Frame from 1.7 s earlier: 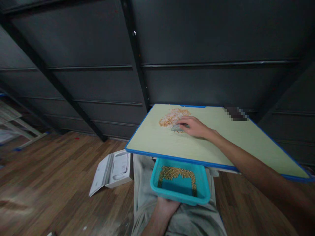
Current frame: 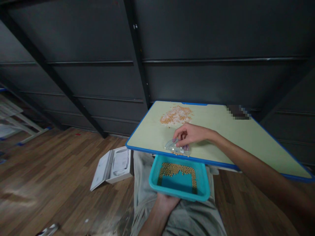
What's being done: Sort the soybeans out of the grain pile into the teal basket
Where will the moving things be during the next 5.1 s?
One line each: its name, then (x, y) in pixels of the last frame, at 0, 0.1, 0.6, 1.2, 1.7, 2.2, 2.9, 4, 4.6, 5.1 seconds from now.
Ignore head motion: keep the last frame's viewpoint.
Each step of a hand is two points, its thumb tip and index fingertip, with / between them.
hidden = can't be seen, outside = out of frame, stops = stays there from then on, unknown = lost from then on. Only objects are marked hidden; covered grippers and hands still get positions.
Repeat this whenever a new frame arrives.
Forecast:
teal plastic basket: (180, 177) (180, 177) (180, 177) (170, 175) (166, 173) (167, 173) (178, 174) (184, 179) stops
clear plastic protractor: (177, 147) (177, 148) (182, 122) (176, 127) (168, 130) (168, 130) (197, 124) (190, 130) (183, 131) (178, 122)
left hand: (169, 172)/(177, 169) (169, 172)/(177, 169) (169, 172)/(177, 165) (164, 171)/(171, 165) (161, 170)/(167, 164) (160, 171)/(167, 164) (168, 174)/(174, 169) (171, 173)/(175, 167) (173, 173)/(177, 169) (173, 174)/(176, 164)
right hand: (179, 147)/(174, 144) (178, 147)/(173, 144) (182, 117)/(177, 115) (176, 123)/(172, 122) (169, 126)/(165, 125) (167, 125)/(165, 125) (199, 121)/(196, 121) (191, 132)/(187, 131) (188, 133)/(181, 133) (181, 124)/(175, 124)

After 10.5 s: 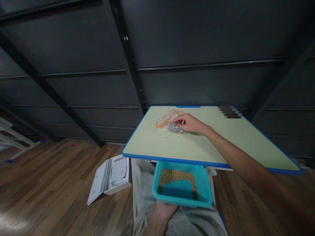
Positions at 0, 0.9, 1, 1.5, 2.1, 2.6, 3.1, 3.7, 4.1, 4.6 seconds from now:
teal plastic basket: (182, 184) (182, 183) (182, 183) (176, 179) (170, 179) (157, 178) (149, 176) (176, 178) (182, 181) (182, 181)
clear plastic protractor: (175, 128) (172, 131) (172, 131) (171, 147) (167, 146) (146, 141) (160, 138) (193, 127) (189, 137) (184, 152)
left hand: (167, 179)/(171, 172) (167, 178)/(172, 173) (167, 178)/(172, 173) (164, 176)/(170, 168) (161, 177)/(167, 169) (151, 176)/(158, 169) (146, 173)/(152, 165) (167, 178)/(170, 170) (170, 180)/(174, 172) (169, 177)/(175, 170)
right hand: (178, 126)/(171, 124) (174, 130)/(169, 128) (174, 131)/(168, 129) (171, 145)/(165, 142) (167, 145)/(161, 142) (146, 138)/(143, 136) (161, 135)/(157, 132) (194, 124)/(192, 124) (189, 135)/(186, 133) (184, 149)/(180, 147)

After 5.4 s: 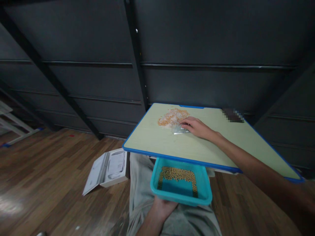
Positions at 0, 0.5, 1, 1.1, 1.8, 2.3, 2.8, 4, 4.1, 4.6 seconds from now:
clear plastic protractor: (180, 129) (177, 122) (180, 119) (179, 119) (178, 122) (177, 121) (176, 123) (175, 126) stops
right hand: (183, 127)/(178, 126) (179, 120)/(175, 119) (182, 115)/(180, 115) (183, 116)/(179, 116) (180, 118)/(176, 119) (181, 118)/(176, 119) (178, 120)/(174, 120) (178, 122)/(174, 122) stops

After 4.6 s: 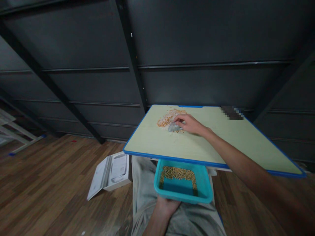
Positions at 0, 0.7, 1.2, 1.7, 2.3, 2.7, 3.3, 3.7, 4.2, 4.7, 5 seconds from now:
teal plastic basket: (183, 181) (183, 181) (183, 181) (183, 181) (180, 178) (173, 176) (177, 177) (177, 177) stops
clear plastic protractor: (174, 127) (174, 129) (175, 131) (175, 132) (169, 135) (167, 143) (167, 151) (167, 149) (167, 139) (173, 152) (178, 127)
left hand: (172, 178)/(176, 171) (169, 176)/(174, 168) (170, 177)/(175, 168) (169, 177)/(175, 169) (165, 175)/(172, 167) (161, 175)/(169, 165) (164, 175)/(172, 167) (167, 175)/(174, 167) stops
right hand: (177, 123)/(173, 124) (177, 125)/(173, 126) (177, 127)/(172, 128) (175, 128)/(172, 129) (169, 132)/(165, 131) (166, 139)/(163, 139) (167, 147)/(165, 146) (167, 146)/(164, 144) (167, 136)/(165, 136) (172, 147)/(170, 146) (178, 122)/(176, 122)

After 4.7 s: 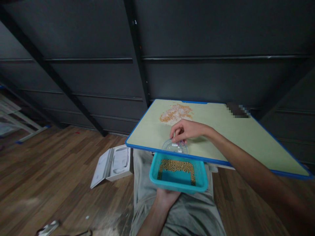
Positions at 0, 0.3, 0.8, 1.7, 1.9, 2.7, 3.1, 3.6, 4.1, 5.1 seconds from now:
clear plastic protractor: (175, 147) (181, 122) (188, 126) (187, 126) (187, 127) (187, 138) (185, 147) (183, 148) (182, 148) (203, 114)
right hand: (174, 142)/(172, 141) (182, 117)/(179, 117) (190, 122)/(186, 122) (189, 122)/(185, 121) (188, 123)/(185, 123) (185, 134)/(184, 133) (184, 143)/(182, 140) (182, 143)/(179, 141) (181, 145)/(178, 141) (207, 109)/(205, 107)

